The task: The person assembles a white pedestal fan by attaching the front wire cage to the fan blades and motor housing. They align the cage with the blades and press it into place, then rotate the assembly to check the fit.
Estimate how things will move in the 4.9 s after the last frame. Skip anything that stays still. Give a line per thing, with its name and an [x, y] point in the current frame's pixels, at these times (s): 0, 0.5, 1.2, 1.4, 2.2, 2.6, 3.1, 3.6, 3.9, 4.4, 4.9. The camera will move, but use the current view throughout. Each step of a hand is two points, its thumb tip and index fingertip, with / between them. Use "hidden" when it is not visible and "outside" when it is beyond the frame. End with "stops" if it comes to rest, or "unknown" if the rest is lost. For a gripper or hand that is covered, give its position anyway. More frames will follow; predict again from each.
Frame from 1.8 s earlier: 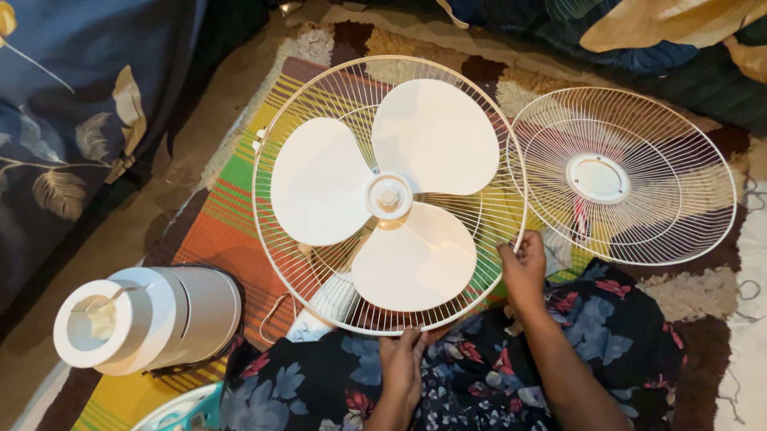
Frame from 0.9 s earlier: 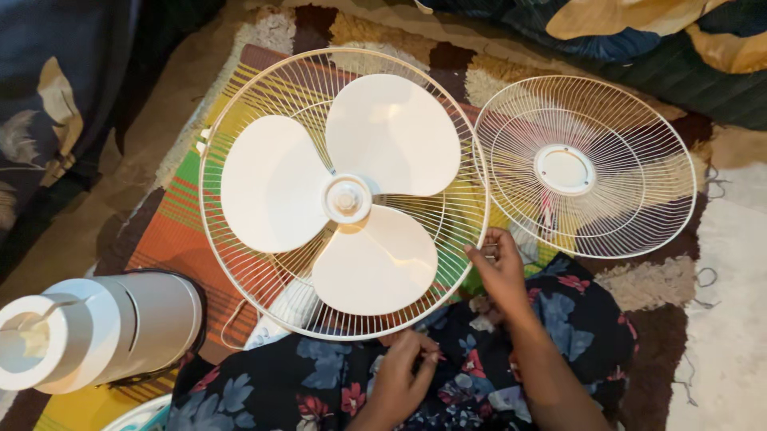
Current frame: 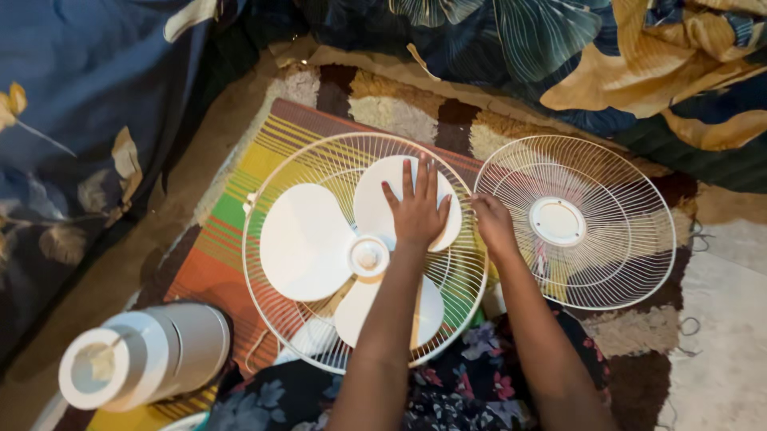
white three-blade fan with rear wire cage: [367, 254] [367, 255] [384, 265] [379, 267] [393, 281] [393, 280] [399, 271] [398, 271] [388, 275] [376, 277] [385, 280]
left hand: [447, 195]/[428, 163] [443, 193]/[425, 162] [468, 240]/[471, 212] [432, 223]/[433, 198] [469, 248]/[449, 195] [468, 244]/[447, 196] [396, 241]/[377, 213] [400, 241]/[381, 216] [391, 259]/[370, 230] [277, 332]/[263, 320] [258, 321]/[256, 318]
right hand: [476, 199]/[469, 197] [462, 198]/[471, 205] [406, 150]/[411, 149] [411, 154]/[416, 154] [460, 192]/[464, 191] [441, 192]/[444, 176] [349, 199]/[356, 193] [352, 211]/[356, 198] [354, 218]/[353, 190] [337, 357]/[333, 319] [467, 288]/[486, 269]

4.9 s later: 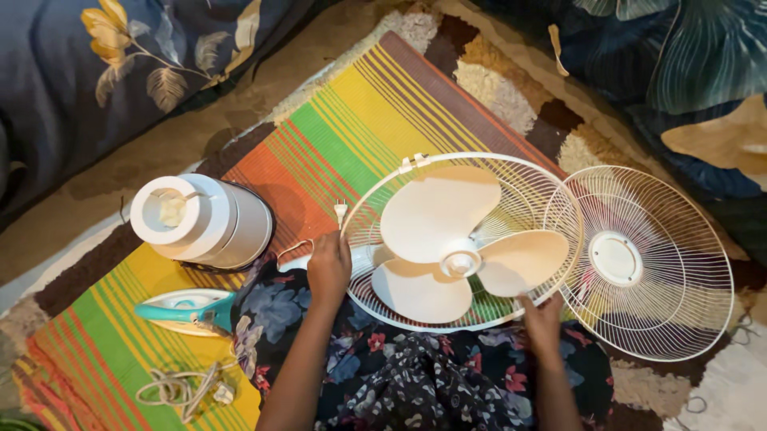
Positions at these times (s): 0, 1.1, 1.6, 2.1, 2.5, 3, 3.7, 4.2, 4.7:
white three-blade fan with rear wire cage: [461, 254] [447, 212] [442, 219] [437, 211] [440, 197] [440, 192] [443, 205] [438, 191] [447, 191]
left hand: [343, 237]/[340, 233] [324, 218]/[325, 225] [322, 221]/[321, 226] [315, 232]/[314, 240] [320, 215]/[310, 221] [352, 116]/[339, 101] [347, 123]/[343, 113] [316, 214]/[310, 204] [343, 260]/[332, 244]
right hand: [524, 294]/[548, 285] [528, 214]/[586, 204] [354, 203]/[363, 169] [350, 200]/[358, 167] [351, 206]/[354, 171] [355, 212]/[355, 178] [360, 205]/[366, 172] [357, 206]/[361, 172] [364, 203]/[367, 169]

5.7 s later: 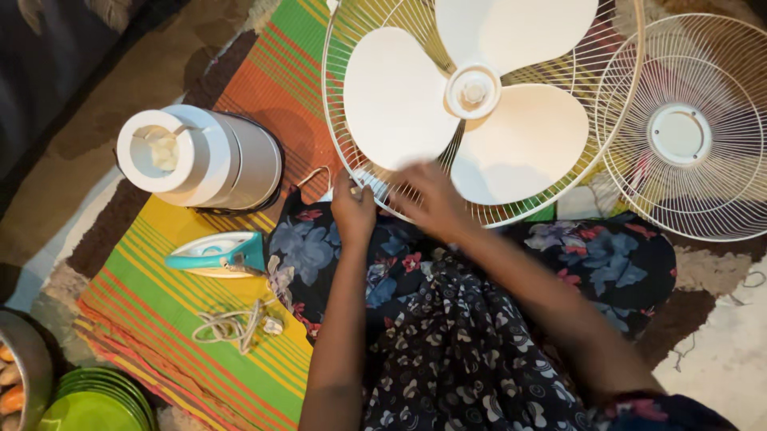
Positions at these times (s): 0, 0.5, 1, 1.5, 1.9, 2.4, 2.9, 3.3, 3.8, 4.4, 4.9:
white three-blade fan with rear wire cage: [473, 91] [480, 102] [472, 106] [472, 107] [468, 105] [454, 109] [446, 109] [443, 108] [463, 107] [455, 110] [447, 125]
left hand: [366, 186]/[348, 164] [372, 189]/[359, 172] [430, 235]/[423, 229] [424, 229]/[424, 224] [424, 229]/[422, 226] [443, 239]/[450, 242] [438, 240]/[443, 243] [434, 243]/[441, 244] [512, 240]/[525, 219] [531, 200]/[556, 185] [527, 201]/[553, 185]
right hand: [399, 201]/[402, 185] [474, 235]/[471, 226] [467, 234]/[464, 229] [471, 235]/[472, 231] [467, 232]/[472, 228] [469, 232]/[471, 230] [493, 235]/[495, 229] [494, 240]/[494, 231] [529, 211]/[535, 207] [523, 217]/[529, 211] [532, 214]/[534, 204]

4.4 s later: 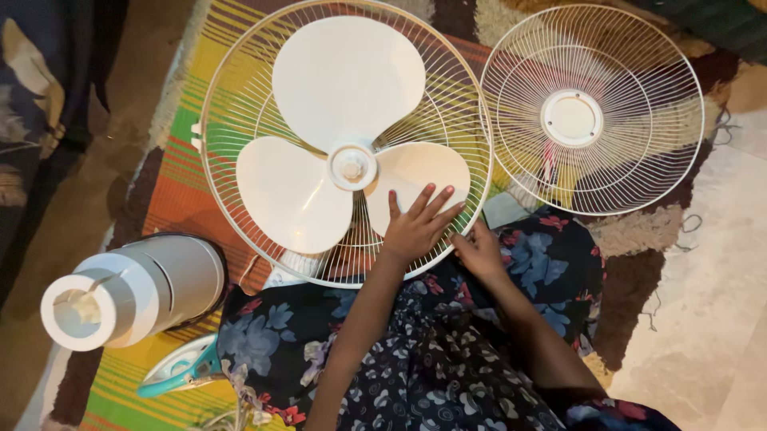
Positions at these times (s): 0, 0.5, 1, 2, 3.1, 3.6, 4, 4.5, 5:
white three-blade fan with rear wire cage: [350, 162] [350, 176] [348, 197] [366, 207] [341, 161] [333, 161] [323, 158] [324, 157] [334, 166]
left hand: [447, 221]/[462, 201] [445, 222]/[458, 202] [439, 228]/[453, 210] [435, 225]/[448, 206] [412, 263]/[413, 247] [406, 285]/[404, 273] [399, 280]/[397, 270] [400, 287]/[400, 278] [415, 295]/[415, 282]
right hand: [452, 235]/[458, 227] [459, 229]/[459, 219] [466, 223]/[465, 212] [453, 213]/[470, 210] [452, 198]/[460, 196] [446, 218]/[459, 212] [442, 230]/[444, 214] [436, 229]/[435, 226] [489, 182]/[474, 170]

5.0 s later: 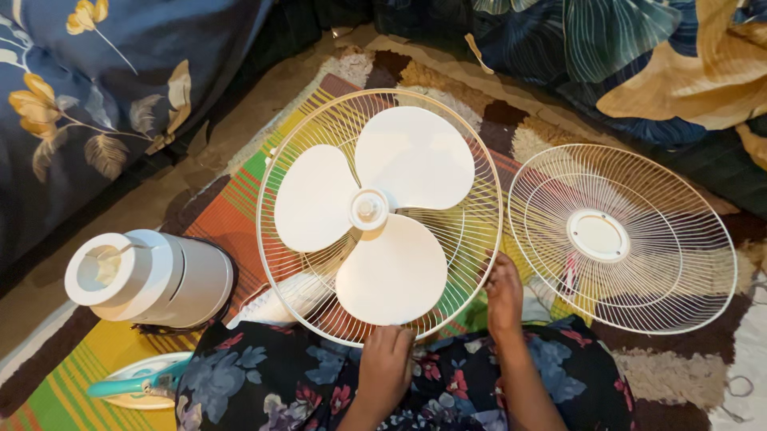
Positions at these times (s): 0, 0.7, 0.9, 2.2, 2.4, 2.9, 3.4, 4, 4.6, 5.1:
white three-blade fan with rear wire cage: [370, 211] [388, 215] [390, 224] [401, 245] [401, 253] [401, 260] [401, 256] [398, 259] [398, 259] [392, 254]
left hand: [408, 350]/[412, 334] [486, 283]/[488, 256] [503, 244]/[507, 200] [370, 282]/[365, 241] [366, 281]/[365, 246] [369, 284]/[363, 253] [312, 267]/[305, 247] [282, 248]/[275, 240] [283, 246]/[277, 246] [279, 246]/[272, 232]
right hand: [502, 266]/[490, 253] [489, 279]/[506, 260] [497, 282]/[507, 274] [519, 256]/[533, 252] [516, 215]/[526, 203] [502, 191]/[513, 200] [506, 196]/[514, 192] [507, 197]/[518, 200] [509, 199]/[516, 203] [491, 171]/[507, 160]

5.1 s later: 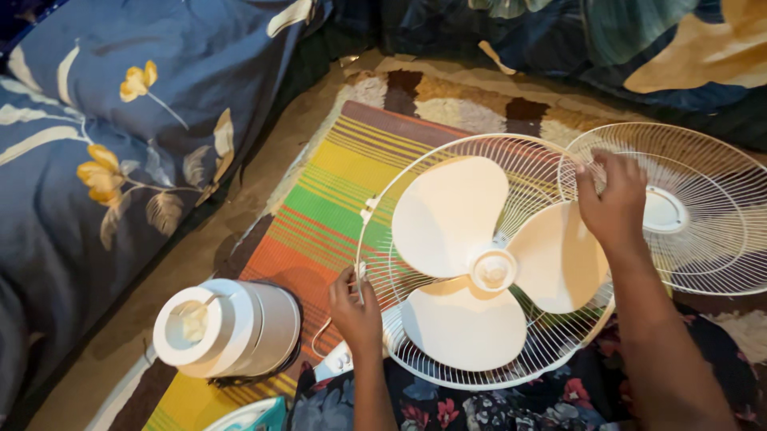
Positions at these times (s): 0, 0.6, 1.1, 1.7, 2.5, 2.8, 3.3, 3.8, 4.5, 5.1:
white three-blade fan with rear wire cage: [493, 269] [488, 258] [446, 230] [460, 236] [460, 227] [459, 229] [464, 227] [457, 222] [453, 222] [447, 224]
left hand: [363, 281]/[352, 268] [353, 268]/[345, 260] [330, 264]/[325, 263] [356, 306]/[332, 285] [355, 295]/[342, 283] [353, 302]/[348, 299] [410, 340]/[402, 336] [415, 344]/[406, 337] [421, 345]/[406, 332] [422, 348]/[397, 342]
right hand: [580, 171]/[593, 158] [476, 188]/[490, 147] [434, 401]/[416, 371] [441, 388]/[420, 369] [447, 381]/[445, 382] [452, 384]/[449, 383] [464, 390]/[457, 385] [510, 356]/[501, 353] [514, 349]/[509, 346] [543, 328]/[544, 323]

